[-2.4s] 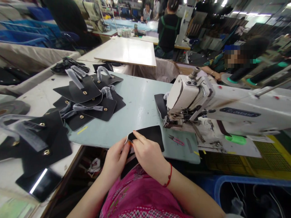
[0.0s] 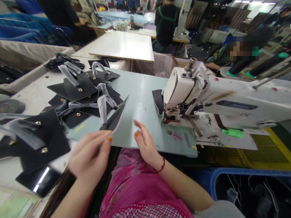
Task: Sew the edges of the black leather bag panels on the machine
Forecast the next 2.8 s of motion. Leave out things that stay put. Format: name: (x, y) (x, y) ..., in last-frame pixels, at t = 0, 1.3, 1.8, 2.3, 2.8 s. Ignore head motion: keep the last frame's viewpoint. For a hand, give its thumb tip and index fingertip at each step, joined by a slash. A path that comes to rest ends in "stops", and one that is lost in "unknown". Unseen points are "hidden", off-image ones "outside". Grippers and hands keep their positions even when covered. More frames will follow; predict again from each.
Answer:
black leather bag panel with wrapped handle: (115, 118) (153, 110) (155, 113) (156, 112) (155, 110)
left hand: (113, 142)/(114, 135) (158, 113)/(155, 114) (158, 112)/(156, 113) (157, 116)/(157, 117) (158, 116)/(157, 117)
right hand: (136, 132)/(132, 125) (163, 120)/(158, 126) (164, 118)/(159, 124) (164, 118)/(159, 124) (162, 119)/(157, 126)

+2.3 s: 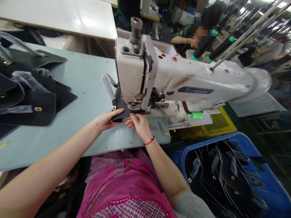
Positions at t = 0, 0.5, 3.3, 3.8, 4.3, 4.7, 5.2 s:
black leather bag panel with wrapped handle: (120, 106) (117, 104) (104, 123) (104, 123) (104, 123) (105, 121) (102, 124)
black leather bag panel with wrapped handle: hidden hidden (126, 88) (68, 75) (129, 41) hidden hidden
pink thread snips: (152, 128) (152, 128) (155, 134) (125, 110) (146, 130) (155, 126) (155, 126)
left hand: (124, 110)/(125, 111) (124, 110)/(124, 111) (126, 82)/(129, 82) (92, 78)/(97, 84) (120, 55)/(120, 50) (115, 155)/(121, 147) (119, 128)/(121, 120)
right hand: (131, 112)/(127, 120) (128, 114)/(124, 122) (158, 133)/(155, 132) (126, 113)/(128, 112) (144, 130)/(141, 130) (139, 122)/(137, 125) (132, 120)/(132, 129)

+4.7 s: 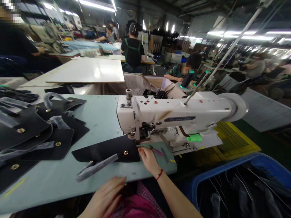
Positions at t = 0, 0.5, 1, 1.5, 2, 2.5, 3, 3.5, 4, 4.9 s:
left hand: (116, 190)/(123, 179) (121, 157)/(124, 148) (123, 157)/(123, 150) (121, 149)/(122, 143) (121, 147)/(122, 141) stops
right hand: (140, 149)/(139, 152) (133, 148)/(134, 157) (133, 146)/(136, 156) (132, 144)/(136, 153) (133, 155)/(131, 162) (133, 156)/(131, 162) (132, 155)/(131, 163) (131, 156)/(130, 162) (131, 156)/(129, 161) (131, 156)/(130, 164)

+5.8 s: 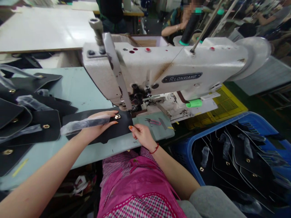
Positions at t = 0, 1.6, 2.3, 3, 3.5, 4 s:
black leather bag panel with wrapped handle: (99, 126) (99, 126) (100, 120) (102, 119) (102, 119) hidden
left hand: (117, 123)/(117, 115) (115, 116)/(116, 111) unknown
right hand: (130, 126)/(134, 136) (128, 120)/(134, 129) (126, 113)/(131, 124) (126, 112)/(128, 123) (128, 114)/(130, 121) (137, 121)/(134, 126)

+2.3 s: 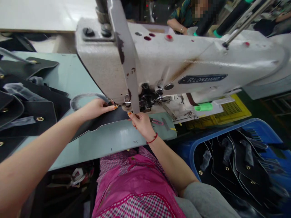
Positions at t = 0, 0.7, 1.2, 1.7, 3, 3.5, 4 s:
black leather bag panel with wrapped handle: (100, 119) (101, 118) (101, 118) hidden (106, 129) (110, 134) (113, 138)
right hand: (128, 112)/(133, 124) (128, 112)/(130, 123) (131, 113)/(132, 121) (139, 121)/(136, 126) (138, 131)/(137, 133) (138, 119)/(133, 123) (127, 114)/(129, 124)

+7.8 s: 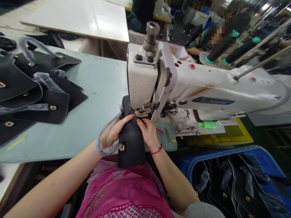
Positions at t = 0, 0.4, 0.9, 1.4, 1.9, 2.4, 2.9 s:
black leather bag panel with wrapped handle: (131, 133) (130, 127) (129, 126) (125, 125) (124, 123) stops
left hand: (133, 117)/(136, 118) (134, 111)/(136, 111) (135, 115)/(136, 116) (135, 114)/(136, 107) (135, 114)/(136, 109) (135, 114)/(136, 108) (135, 113)/(137, 106)

